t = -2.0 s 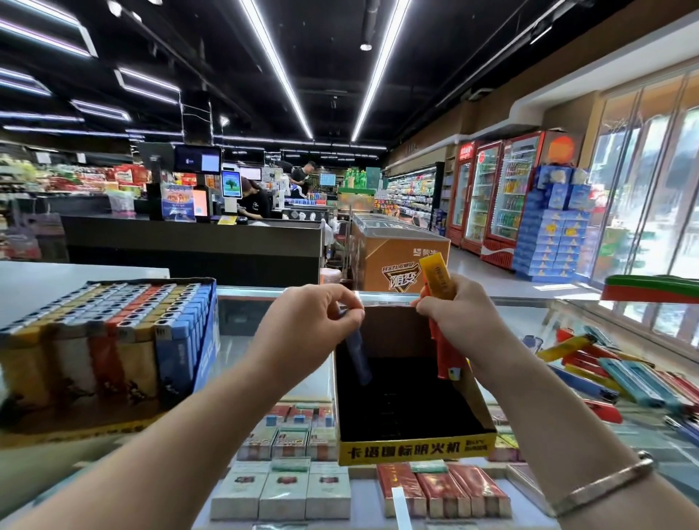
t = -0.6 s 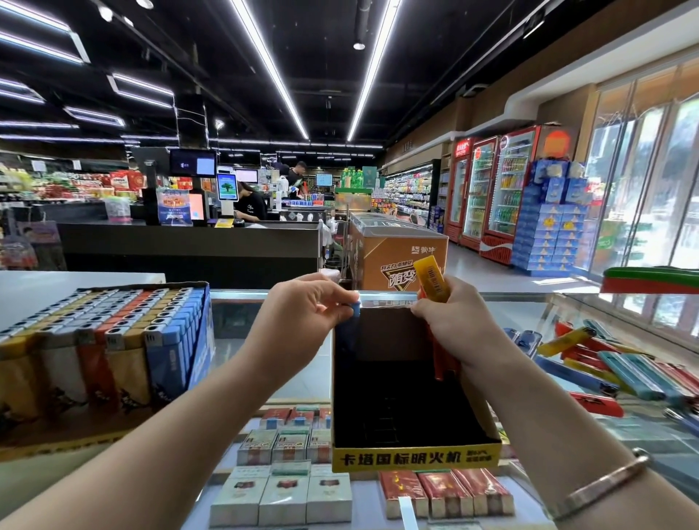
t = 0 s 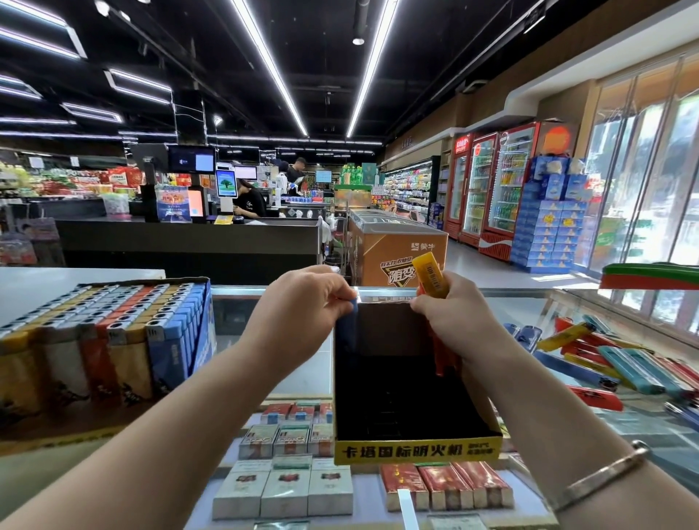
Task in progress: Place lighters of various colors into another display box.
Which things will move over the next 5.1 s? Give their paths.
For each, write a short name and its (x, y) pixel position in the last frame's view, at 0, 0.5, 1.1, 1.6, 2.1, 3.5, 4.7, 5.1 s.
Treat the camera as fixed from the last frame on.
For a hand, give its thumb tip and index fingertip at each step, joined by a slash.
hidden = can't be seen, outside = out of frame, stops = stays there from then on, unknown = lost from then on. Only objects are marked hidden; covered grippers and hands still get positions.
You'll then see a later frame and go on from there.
red lighter: (443, 352) (440, 339) (433, 295) (368, 252) (372, 321) (364, 328) stops
red lighter: hidden (432, 310) (454, 258) (460, 259) (465, 260) (441, 279) (387, 282) (361, 325)
yellow lighter: (430, 276) (445, 266) (483, 241) (490, 249) (480, 259) (453, 273) (444, 255) (454, 271)
left hand: (353, 305)/(359, 300) (352, 324)/(359, 306) (431, 333)/(420, 272) (344, 264)/(350, 243) (375, 307)/(397, 291) (352, 310)/(351, 300) (388, 294)/(390, 271) (359, 304)/(377, 280)
right hand: (407, 293)/(407, 288) (419, 280)/(421, 284) (447, 233)/(442, 250) (437, 252)/(450, 264) (439, 253)/(439, 274) (421, 278)/(427, 295) (403, 260)/(403, 269) (413, 272)/(413, 293)

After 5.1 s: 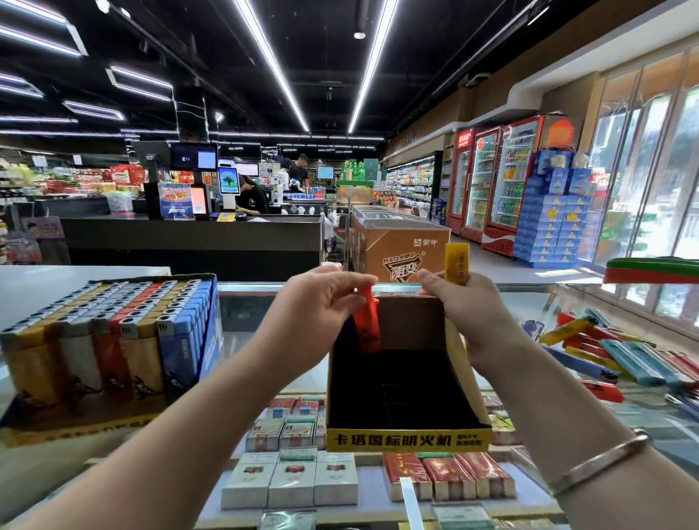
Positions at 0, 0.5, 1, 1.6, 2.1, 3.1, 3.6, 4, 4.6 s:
yellow and black cardboard display box: (401, 377) (400, 376) (399, 375) (399, 375) (398, 375) (388, 374) (385, 376) (397, 373) (430, 386)
red lighter: (366, 318) (370, 326) (371, 324) (385, 341) stops
yellow lighter: (457, 266) (447, 272) (474, 251) (427, 253) (388, 322) (387, 322) (387, 322) (408, 334) (408, 334)
red lighter: (602, 390) (602, 390) (602, 390) (602, 390) (602, 390) (602, 390) (602, 390) (602, 390) (566, 391)
left hand: (363, 298)/(381, 275) (376, 306)/(386, 294) (371, 320)/(384, 297) (398, 279)/(405, 262) (396, 308)/(399, 295) (389, 300)/(391, 295) (375, 326)/(394, 300) (359, 331)/(358, 311) (377, 329)/(376, 312)
right hand: (417, 267)/(417, 287) (408, 272)/(416, 296) (431, 237)/(418, 279) (402, 230)/(362, 272) (406, 291)/(401, 302) (400, 291)/(394, 306) (404, 290)/(396, 304) (421, 281)/(414, 290) (575, 384)/(551, 380)

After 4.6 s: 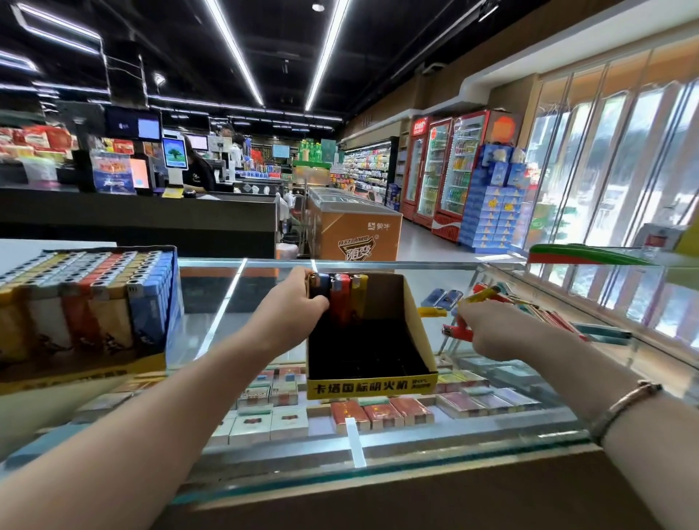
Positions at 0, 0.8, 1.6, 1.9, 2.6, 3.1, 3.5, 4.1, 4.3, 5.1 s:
yellow and black cardboard display box: (366, 337) (360, 336) (352, 335) (355, 336) (351, 331) (350, 337) (343, 337) (341, 335) stops
yellow lighter: (433, 313) (429, 312) (406, 268) (395, 247) (347, 262) (342, 283) (341, 294) (338, 294) (336, 294) (331, 292)
blue lighter: hidden hidden hidden (410, 255) (384, 273) (408, 287) (402, 299) (402, 274) (400, 257) (353, 248)
red lighter: (459, 332) (449, 318) (405, 291) (414, 221) (388, 240) (399, 254) (389, 263) (408, 257) (415, 244) (396, 245)
left hand: (326, 294)/(325, 281) (312, 301)/(319, 289) (305, 298)/(315, 273) (310, 297)/(321, 270) (348, 265)/(353, 251) (346, 276)/(354, 260) (349, 288)/(348, 278) (335, 292)/(345, 276) (342, 297)/(349, 267) (331, 253)/(341, 236)
right hand: (476, 335)/(460, 334) (465, 321)/(455, 315) (412, 299)/(411, 299) (385, 229)/(406, 227) (355, 247)/(366, 256) (374, 265)/(376, 270) (362, 279)/(369, 278) (377, 256)/(372, 254) (393, 225)/(386, 230) (377, 228)/(371, 241)

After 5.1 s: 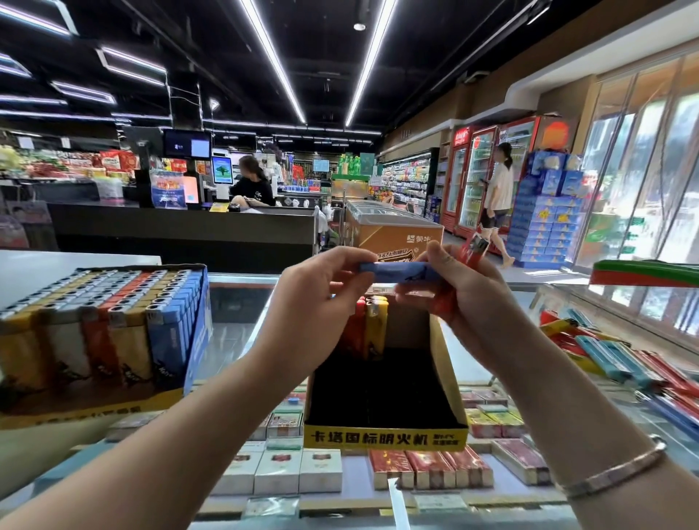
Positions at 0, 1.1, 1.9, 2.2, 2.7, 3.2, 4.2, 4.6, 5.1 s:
yellow and black cardboard display box: (382, 374) (374, 382) (375, 382) (373, 380) stops
blue lighter: (400, 271) (395, 330) stops
red lighter: (461, 273) (438, 302) (439, 302) (439, 271) (360, 267) (344, 316) (347, 333) stops
left hand: (373, 277)/(384, 257) (394, 306)/(422, 293) (393, 315)/(412, 291) (414, 298)/(404, 265) (352, 263)/(354, 243) (351, 293)/(359, 272) (356, 311)/(363, 305) (345, 312)/(356, 307) (352, 312)/(371, 294)
right hand: (428, 247)/(421, 262) (402, 304)/(396, 305) (399, 298)/(395, 305) (402, 276)/(422, 273) (400, 291)/(407, 276) (403, 308)/(399, 311) stops

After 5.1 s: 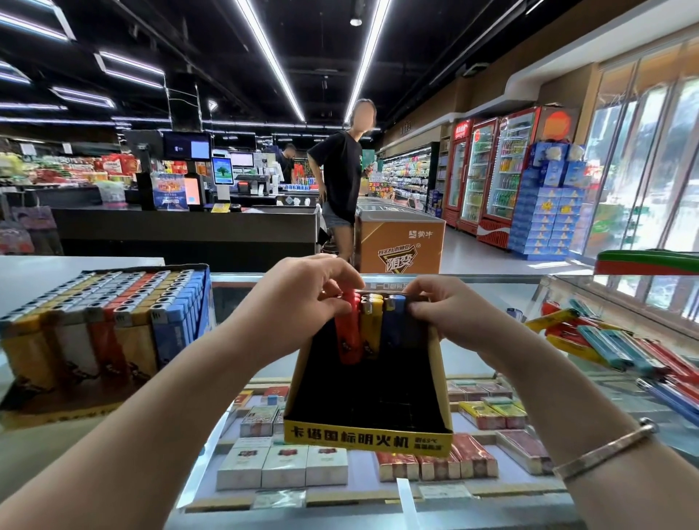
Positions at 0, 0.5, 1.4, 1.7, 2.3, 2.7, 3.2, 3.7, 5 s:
yellow and black cardboard display box: (370, 373) (369, 372) (381, 372) (392, 371) (410, 376) (409, 378) (411, 372) (414, 370) (408, 364)
blue lighter: (395, 321) (395, 321) (402, 320) (415, 288) (364, 297) (352, 326) (353, 317) stops
red lighter: (348, 327) (346, 328) (368, 328) stops
left hand: (352, 307)/(370, 289) (354, 319)/(366, 284) (360, 326)/(354, 297) (350, 342)/(356, 300) (358, 364)/(369, 320) (357, 359)/(370, 314) (361, 331)/(360, 318) (363, 327)/(366, 312) (355, 322)/(362, 307)
right hand: (407, 307)/(397, 308) (406, 307)/(397, 311) (385, 307)/(386, 293) (413, 266)/(415, 263) (376, 272)/(358, 253) (354, 302)/(342, 293) (384, 288)/(378, 256) (512, 305)/(511, 306) (469, 313)/(481, 301)

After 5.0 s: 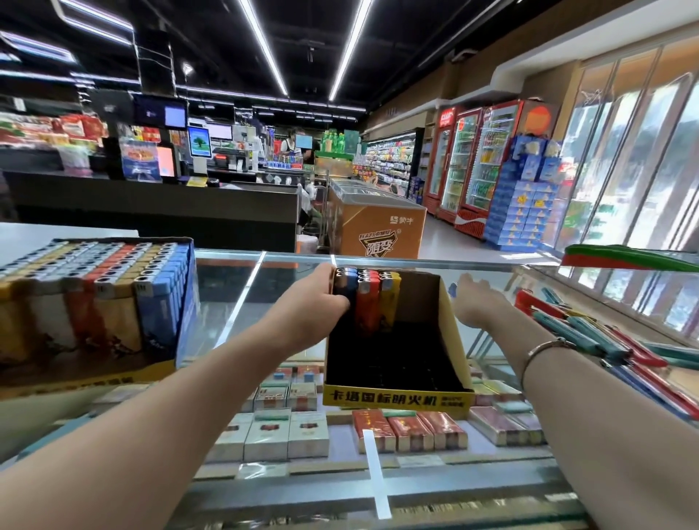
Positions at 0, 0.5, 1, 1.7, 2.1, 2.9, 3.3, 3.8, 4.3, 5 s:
yellow and black cardboard display box: (393, 343) (384, 349) (387, 351) (387, 351) (387, 351) (387, 351) (387, 351) (387, 351) (385, 351) (376, 354)
blue lighter: hidden (457, 231) (385, 257) (340, 294) (337, 304) (338, 308) hidden hidden hidden hidden
blue lighter: hidden (474, 220) (408, 258) (452, 234) (452, 237) (451, 240) (455, 223) (463, 223) (435, 257) (426, 261)
yellow lighter: hidden (469, 280) (443, 325) (449, 297) (449, 297) (447, 297) (419, 272) (382, 271) (383, 311) (377, 313)
left hand: (344, 302)/(351, 287) (339, 315)/(348, 294) (379, 251)/(382, 244) (349, 282)/(359, 264) (348, 280)/(354, 276) (351, 291)/(356, 288) (406, 282)/(399, 273) (390, 303)/(411, 246) (406, 313)/(413, 278) (388, 299)/(386, 292)
right hand: (451, 297)/(462, 286) (433, 230)/(438, 223) (376, 280)/(376, 260) (431, 213)/(430, 234) (430, 213)/(431, 236) (430, 215)/(431, 243) (438, 208)/(435, 224) (438, 208)/(437, 217) (405, 246)/(400, 256) (395, 249)/(395, 260)

